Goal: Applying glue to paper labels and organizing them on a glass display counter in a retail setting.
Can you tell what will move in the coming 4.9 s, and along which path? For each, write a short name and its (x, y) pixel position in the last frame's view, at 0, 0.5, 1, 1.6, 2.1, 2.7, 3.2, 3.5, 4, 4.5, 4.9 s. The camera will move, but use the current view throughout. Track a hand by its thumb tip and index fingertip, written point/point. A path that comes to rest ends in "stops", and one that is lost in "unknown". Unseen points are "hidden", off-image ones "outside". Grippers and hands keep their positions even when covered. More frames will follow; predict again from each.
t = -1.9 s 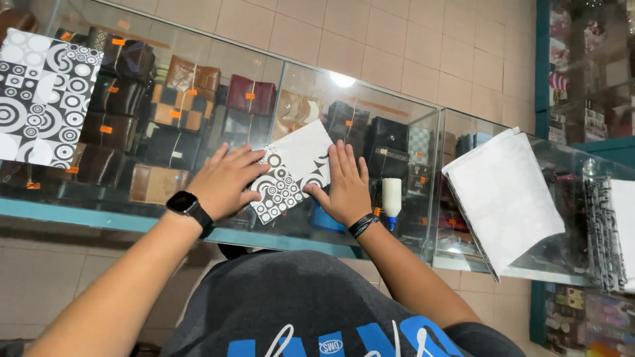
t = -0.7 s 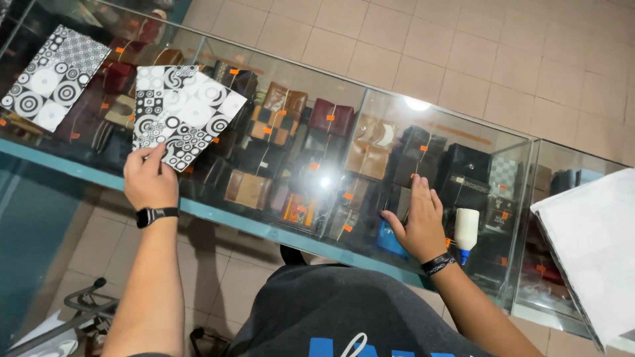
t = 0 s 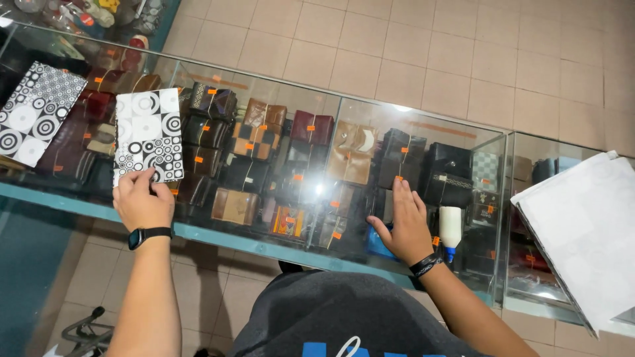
folded black-and-white patterned paper bag: (149, 135) hidden hidden (211, 137) stops
paper sheet with white back and circle pattern: (583, 233) (583, 233) (605, 231) (449, 178) (331, 156) (345, 195) (356, 202) stops
white glue bottle with blue cap: (450, 230) (450, 230) (450, 230) (450, 230) (450, 230) (447, 220) (455, 177) (452, 132) (444, 132) (449, 171) (451, 209)
right hand: (369, 219)/(396, 179) (458, 204)/(470, 188) (544, 251)/(532, 255) (400, 199)/(396, 210) (338, 224)/(345, 219) (434, 215)/(433, 214) (444, 170)/(448, 167) (436, 126)/(442, 128) (426, 127)/(437, 128) (431, 164)/(440, 166) (431, 201)/(437, 201)

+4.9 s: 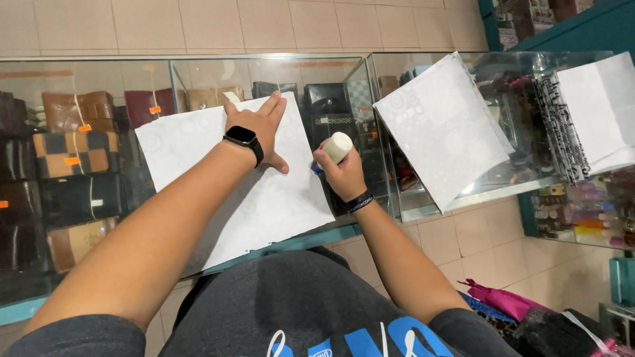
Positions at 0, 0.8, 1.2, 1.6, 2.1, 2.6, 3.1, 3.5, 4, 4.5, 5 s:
paper sheet with white back and circle pattern: (236, 178) (234, 176) (190, 161) (215, 176) (214, 177) (214, 177) (214, 177) (214, 177) (222, 176) (211, 164) (217, 167)
white glue bottle with blue cap: (334, 151) (371, 194) (346, 118) (278, 52) (248, 50) (281, 100) (320, 153) (346, 175) (357, 160) (351, 168) (351, 168)
left hand: (287, 173)/(282, 102) (287, 185)/(288, 159) (247, 142)/(231, 121) (268, 146)/(244, 98) (268, 150)/(233, 89) (269, 156)/(234, 94) (273, 156)/(235, 94) (266, 163)/(244, 105) (211, 267)/(206, 261) (150, 210)/(145, 208) (161, 196)/(151, 200)
right hand: (312, 150)/(320, 148) (368, 184)/(358, 187) (341, 106)/(335, 113) (258, 44)/(267, 56) (225, 52)/(240, 53) (258, 105)/(272, 103) (298, 157)/(308, 155) (329, 172)/(330, 181) (337, 160)/(367, 164) (241, 216)/(232, 177) (238, 232)/(232, 179)

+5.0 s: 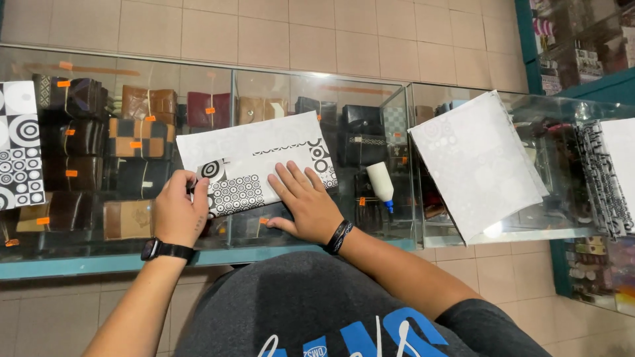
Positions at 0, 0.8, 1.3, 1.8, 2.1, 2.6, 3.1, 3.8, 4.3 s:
paper sheet with white back and circle pattern: (256, 166) (253, 164) (253, 163) (252, 161) (251, 166) (256, 158) (282, 169) (277, 174) (265, 156)
left hand: (205, 182)/(196, 184) (248, 187)/(235, 156) (263, 200)/(247, 158) (269, 210)/(245, 154) (235, 223)/(222, 163) (205, 212)/(211, 185) (272, 213)/(282, 185) (277, 211)/(278, 187) (278, 199)/(276, 162)
right hand: (266, 226)/(269, 177) (268, 231)/(265, 187) (268, 230)/(265, 185) (277, 253)/(268, 199) (309, 232)/(316, 180) (299, 224)/(327, 180) (332, 265)/(336, 280) (322, 179)/(314, 176) (284, 151)/(293, 118)

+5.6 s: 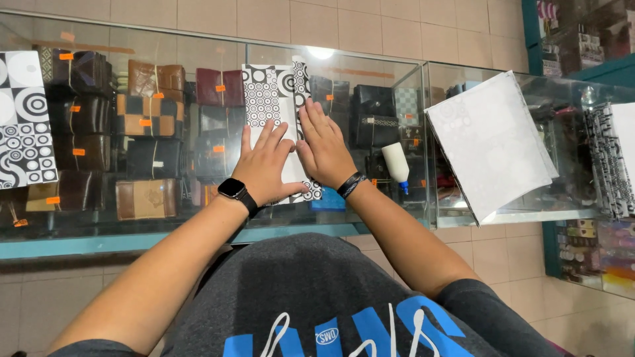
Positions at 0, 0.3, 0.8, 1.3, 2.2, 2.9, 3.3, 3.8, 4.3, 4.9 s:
paper sheet with white back and circle pattern: (280, 134) (281, 132) (283, 132) (281, 133) (279, 133) (279, 133) (282, 136) (270, 138) (266, 135) (254, 163)
left hand: (308, 191)/(290, 152) (307, 180)/(289, 152) (299, 168)/(290, 151) (311, 187)/(289, 153) (306, 197)/(289, 155) (310, 200)/(291, 127) (309, 202)/(290, 131) (275, 206)/(274, 129) (273, 204)/(273, 137) (243, 219)/(241, 195)
right hand: (298, 142)/(300, 109) (308, 183)/(308, 143) (319, 148)/(317, 119) (299, 152)/(302, 121) (297, 166)/(299, 131) (309, 121)/(338, 89) (309, 69)/(341, 46) (286, 214)/(265, 187) (289, 128)/(294, 83) (263, 251)/(241, 203)

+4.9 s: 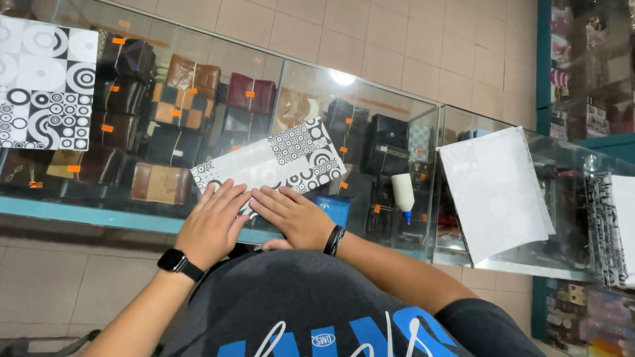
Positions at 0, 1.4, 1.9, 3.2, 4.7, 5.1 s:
folded black-and-white patterned paper bag: (45, 86) (45, 86) (45, 86) (9, 81) hidden hidden
paper sheet with white back and circle pattern: (268, 167) (85, 85) (118, 103) (114, 92) stops
left hand: (249, 217)/(252, 194) (140, 156)/(125, 130) (159, 165)/(154, 144) (30, 113)/(13, 97) (223, 148)/(193, 104) unknown
right hand: (262, 251)/(251, 201) (325, 181)/(346, 148) (328, 180)/(347, 146) (332, 180)/(347, 153) (456, 201)/(459, 191) (464, 209)/(463, 200)

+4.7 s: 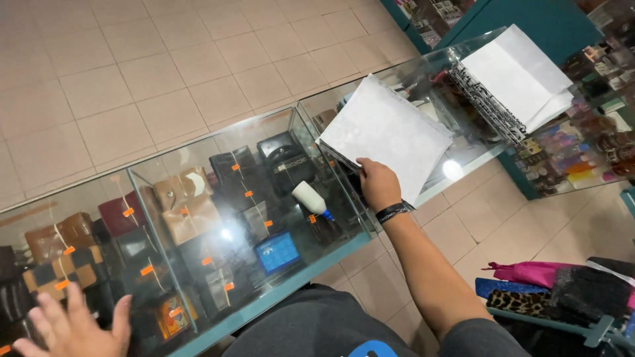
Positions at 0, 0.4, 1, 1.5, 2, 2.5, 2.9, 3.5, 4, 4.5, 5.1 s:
white glue bottle with blue cap: (311, 199) (311, 199) (311, 199) (311, 199) (311, 199) (311, 199) (311, 199) (312, 203) (303, 186) (280, 167) (225, 139)
paper sheet with white back and circle pattern: (386, 139) (386, 139) (388, 137) (391, 135) (389, 135) (376, 137) (184, 225) (188, 257) (210, 256) stops
right hand: (361, 173)/(358, 163) (371, 175)/(367, 167) (374, 173)/(370, 171) (371, 171)/(369, 166) (367, 168)/(375, 173) (336, 142)/(337, 147) (210, 272)/(219, 268) (301, 221)/(328, 200) (297, 196)/(298, 191) (265, 171)/(270, 170) (207, 150)/(223, 145)

